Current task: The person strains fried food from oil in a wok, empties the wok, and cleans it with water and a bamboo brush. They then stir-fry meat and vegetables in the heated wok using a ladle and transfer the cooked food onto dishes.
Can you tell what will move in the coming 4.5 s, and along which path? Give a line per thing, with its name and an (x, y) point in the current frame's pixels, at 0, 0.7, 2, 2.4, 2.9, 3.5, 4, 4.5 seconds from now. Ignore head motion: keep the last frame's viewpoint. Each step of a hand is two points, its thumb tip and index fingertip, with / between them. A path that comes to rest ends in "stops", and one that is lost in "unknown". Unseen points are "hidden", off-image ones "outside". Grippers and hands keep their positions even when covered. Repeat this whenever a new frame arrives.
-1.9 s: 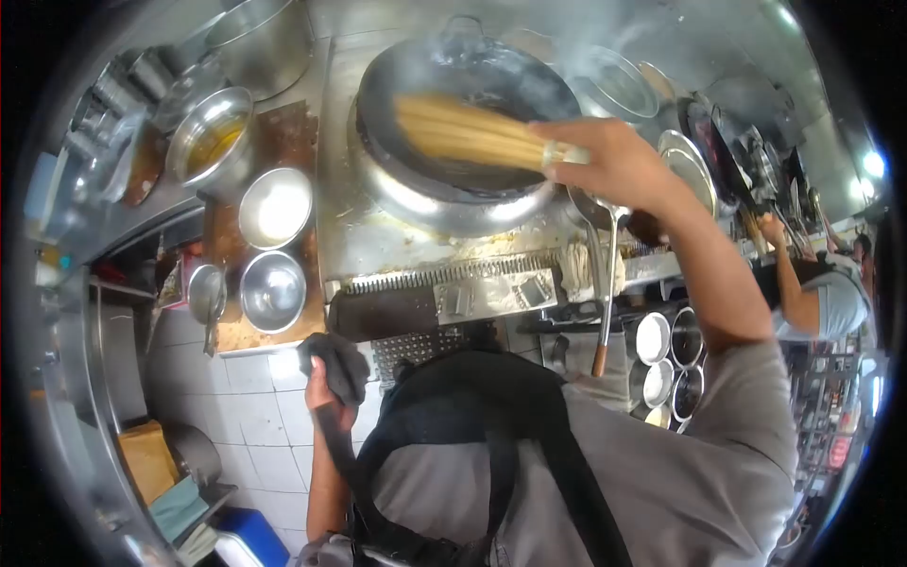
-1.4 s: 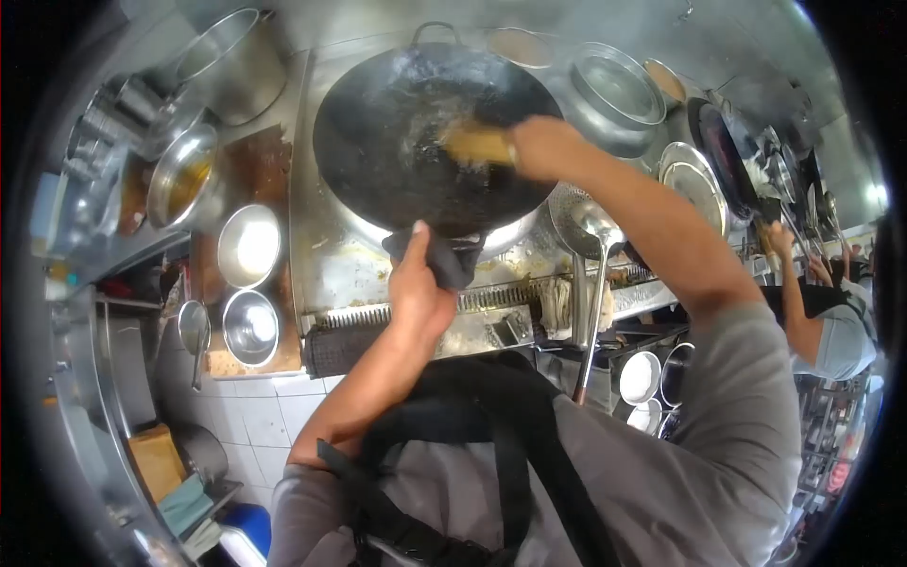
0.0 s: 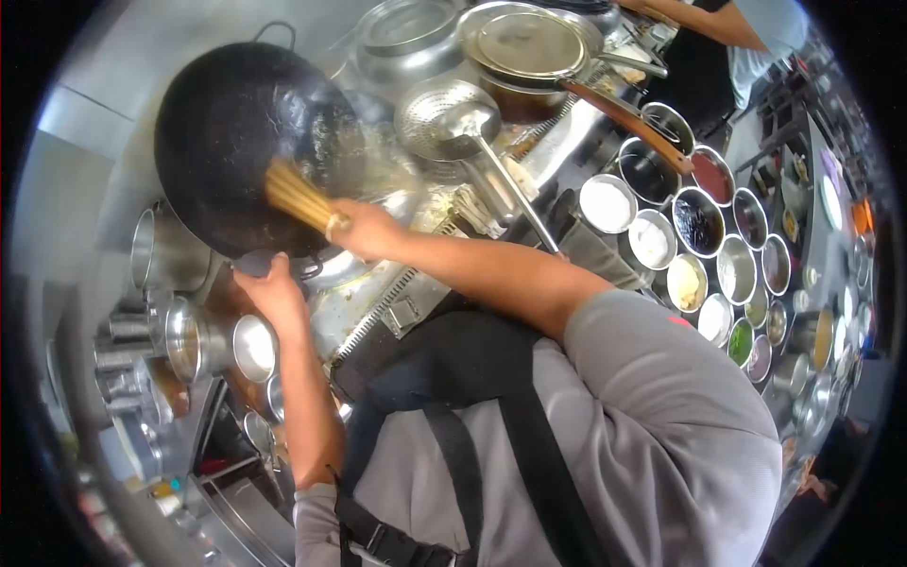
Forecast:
black wok: (259, 150) (270, 179) (299, 216) (299, 216) (299, 216) (282, 184) (282, 174) (276, 179)
bamboo brush: (309, 203) (377, 243) (328, 346) (328, 346) (287, 326) (298, 206) (332, 176) (327, 105)
dark grey cloth: (256, 264) (321, 294) (320, 354) (320, 355) (291, 396) (336, 235) (329, 239) (334, 231)
left hand: (280, 255)/(256, 250) (328, 284)/(298, 294) (338, 356)/(314, 350) (338, 358)/(312, 352) (285, 390)/(279, 388) (354, 256)/(318, 216) (347, 253)/(312, 222) (351, 242)/(316, 214)
right hand: (334, 236)/(333, 206) (423, 255)/(403, 233) (520, 261)/(523, 256) (507, 293)/(502, 280) (318, 362)/(293, 321) (311, 179)/(312, 169) (348, 148)/(330, 146) (350, 106)/(347, 98)

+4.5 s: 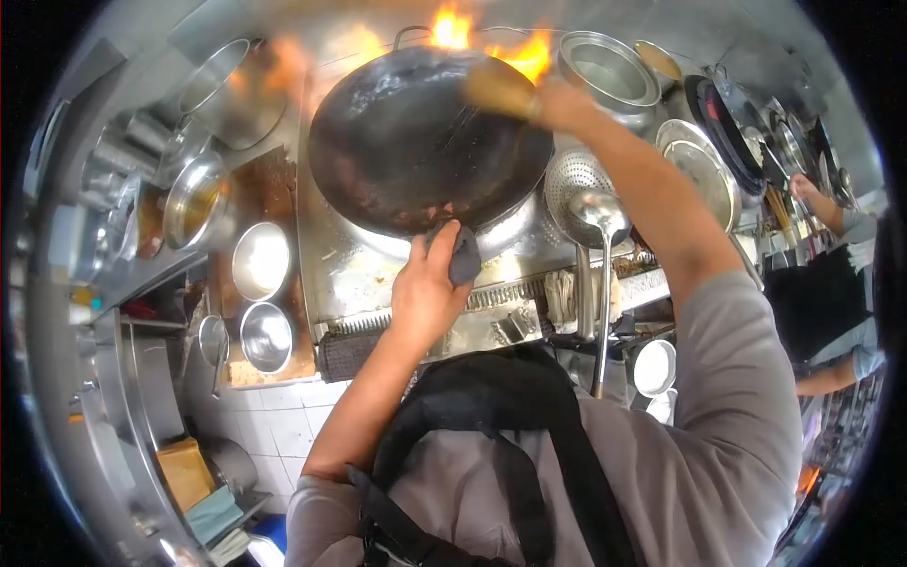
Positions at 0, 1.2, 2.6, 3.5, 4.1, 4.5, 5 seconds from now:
black wok: (431, 142) (354, 191) (503, 172) (544, 429) (538, 382) (498, 392) (417, 370)
bamboo brush: (507, 94) (339, 308) stops
dark grey cloth: (459, 254) (270, 370) (430, 251) (454, 420) (448, 395) (461, 411) (435, 421)
long steel ladle: (607, 283) (550, 169) (598, 299) stops
shallow steel bowl: hidden hidden hidden outside outside (632, 526) (562, 230)
pile of light brown meat strips: hidden hidden hidden outside outside (632, 527) (431, 292)
left hand: (466, 276)/(456, 224) (251, 356)/(272, 344) (427, 232)/(434, 236) (474, 425)/(476, 411) (465, 397)/(470, 382) (459, 397)/(459, 392) (449, 411)/(451, 400)
right hand: (534, 119)/(535, 107) (515, 345)/(530, 304) (563, 354)/(566, 344) outside outside (634, 562)/(636, 551) (530, 343)/(530, 329)

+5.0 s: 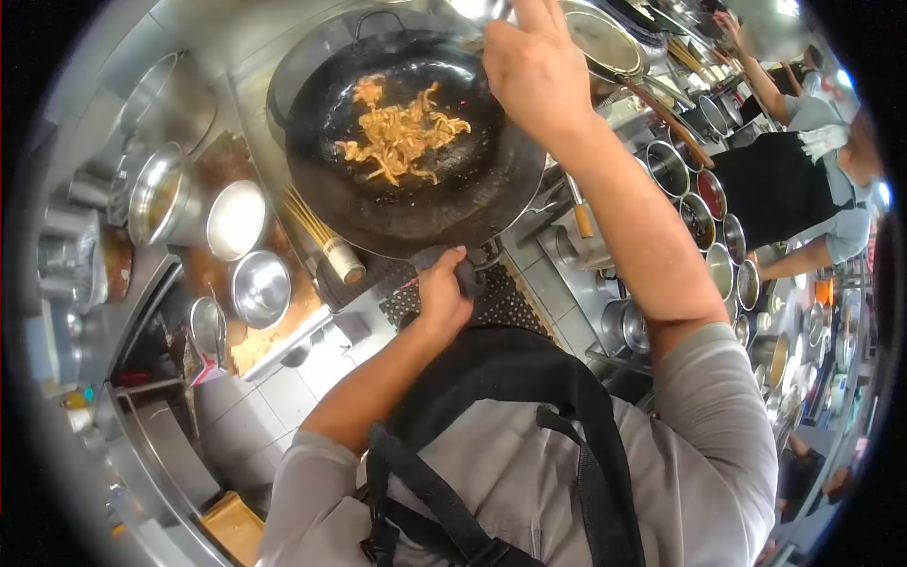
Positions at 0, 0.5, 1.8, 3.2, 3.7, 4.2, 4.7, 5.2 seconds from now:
black wok: (414, 145) (477, 152) (406, 46) (403, 28) (397, 37) (407, 32) stops
dark grey cloth: (451, 269) (470, 272) (384, 123) (415, 134) (408, 149) (413, 150) (423, 161) (424, 172)
long steel ladle: (572, 191) (572, 191) (572, 191) (469, 59) (453, 66) (457, 56) (449, 48) (441, 48)
shallow steel bowl: (479, 9) (637, 166) hidden hidden hidden hidden hidden hidden
pile of light brown meat strips: (401, 133) (443, 157) (393, 58) (399, 19) (382, 24) (393, 20) (370, 8) outside
left hand: (459, 250)/(457, 240) (468, 259)/(465, 249) (375, 107)/(385, 108) (405, 122)/(403, 125) (397, 132)/(395, 136) (402, 130)/(401, 133) (409, 134)/(408, 140) (411, 144)/(408, 148)
right hand: (491, 60)/(487, 56) (665, 228)/(666, 213) (547, 219)/(549, 216) (555, 115)/(535, 89) (541, 128)/(521, 100) (538, 120)/(520, 94) (537, 115)/(518, 87) (528, 110)/(510, 88)

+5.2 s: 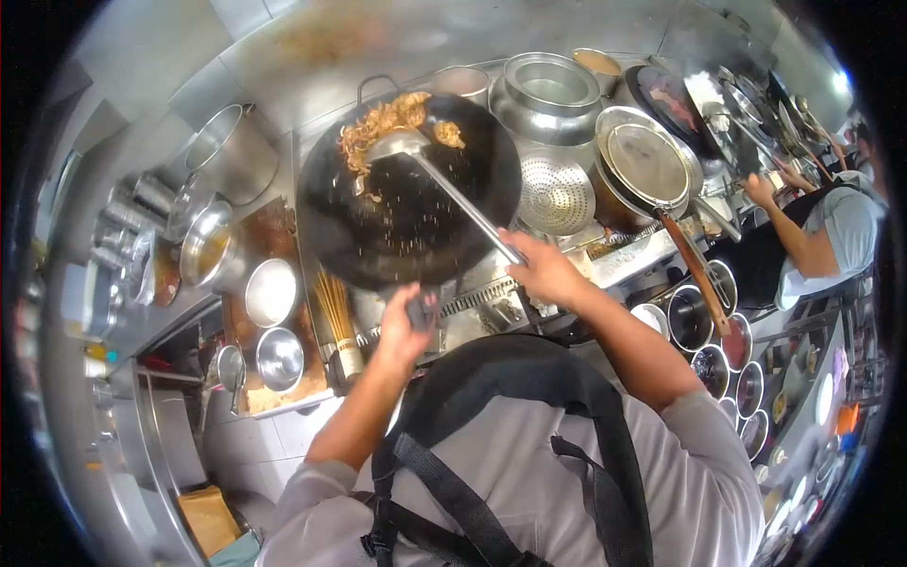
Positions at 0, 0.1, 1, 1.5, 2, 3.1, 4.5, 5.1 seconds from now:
black wok: (410, 193) (409, 207) (408, 198) (406, 198) (388, 186) (440, 219) outside outside
dark grey cloth: (421, 310) (421, 331) (423, 322) (411, 318) (406, 328) (424, 358) outside outside
long steel ladle: (451, 191) (477, 220) (469, 195) (492, 193) (504, 214) (481, 278) outside outside
pile of light brown meat strips: (388, 128) (393, 134) (387, 134) (370, 151) (378, 147) (424, 218) outside outside
left hand: (414, 282)/(412, 284) (411, 299)/(409, 301) (414, 286)/(412, 286) (405, 285)/(405, 286) (396, 306)/(392, 298) (417, 328)/(418, 331) outside outside
right hand: (522, 273)/(513, 242) (553, 292)/(540, 259) (539, 270)/(525, 236) (543, 287)/(534, 250) (512, 262)/(511, 240) (554, 323)/(527, 328) outside outside

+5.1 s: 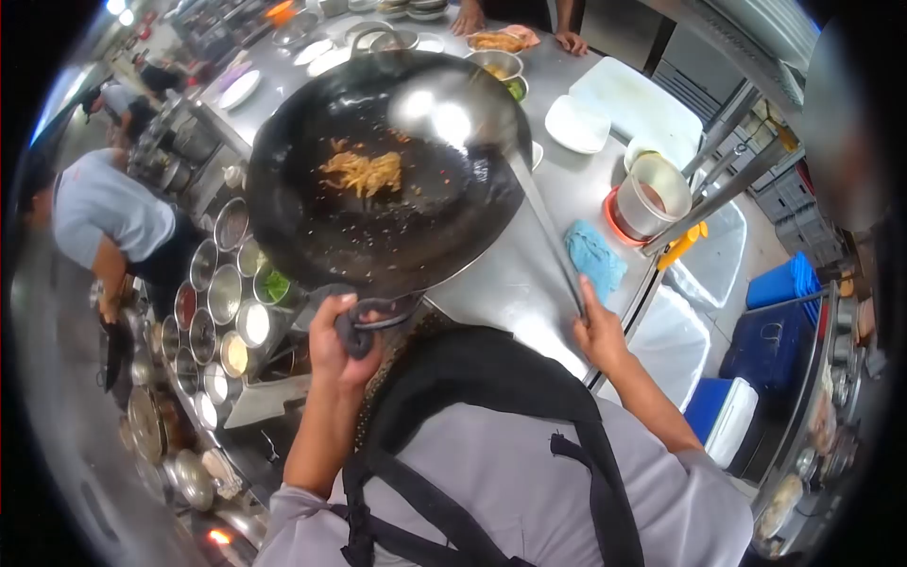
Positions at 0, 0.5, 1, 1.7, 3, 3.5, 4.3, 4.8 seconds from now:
black wok: (390, 173) (411, 101) (385, 78) (381, 70) (267, 213) (224, 531) (235, 559) (235, 559)
dark grey cloth: (354, 320) (365, 211) (374, 167) (356, 175) (246, 390) outside outside outside
long steel ladle: (536, 206) (518, 133) (590, 168) (485, 48) (333, 317) (216, 527) outside outside
pile of light brown meat strips: (479, 148) (505, 159) (505, 159) (505, 159) (505, 159) (505, 159) hidden hidden
left hand: (343, 297)/(347, 303) (367, 187)/(364, 187) (376, 149)/(370, 146) (357, 155)/(351, 154) (228, 370)/(229, 364) outside outside outside
right hand: (584, 317)/(590, 270) (602, 218)/(577, 175) (653, 257)/(636, 214) (552, 158)/(536, 109) (472, 360)/(462, 326) (317, 475)/(302, 471) outside outside

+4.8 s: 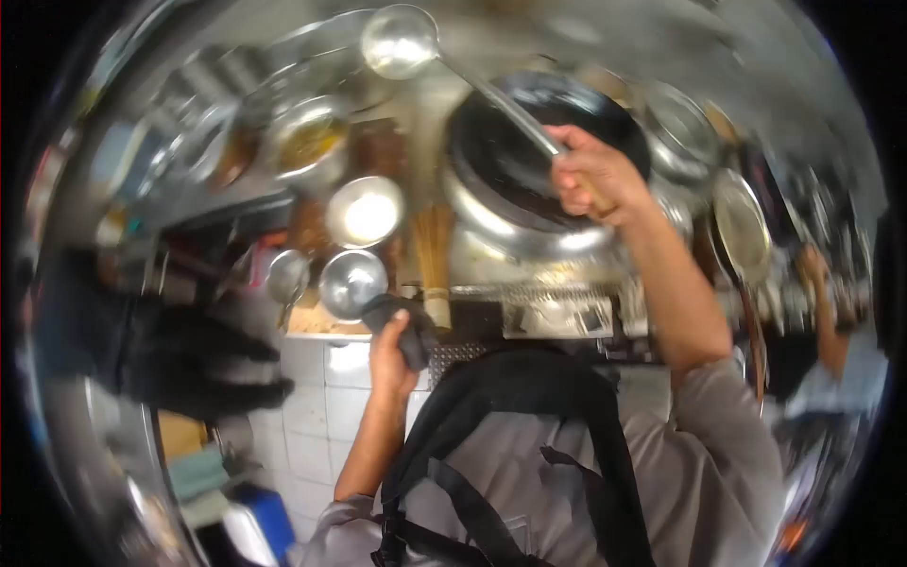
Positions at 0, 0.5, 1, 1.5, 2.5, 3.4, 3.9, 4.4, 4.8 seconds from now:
dark grey cloth: (402, 326) (527, 292) outside outside (596, 241) hidden hidden (628, 565) (596, 398)
long steel ladle: (489, 94) (711, 258) (707, 504) outside (699, 366) (741, 365) outside outside (730, 549)
shallow steel bowl: outside outside outside outside (665, 289) (561, 71) outside outside outside
pile of orange fried meat chunks: outside outside outside outside (610, 230) (562, 147) stops
left hand: (404, 313)/(410, 305) (543, 307)/(543, 277) outside outside (622, 283)/(607, 237) (498, 116)/(516, 98) outside outside/(636, 552) (615, 402)/(618, 377)
right hand: (551, 167)/(536, 139) (671, 334)/(688, 304) (636, 469)/(658, 452) outside (661, 418)/(678, 405) (675, 427)/(693, 400) outside outside (686, 549)/(691, 540)

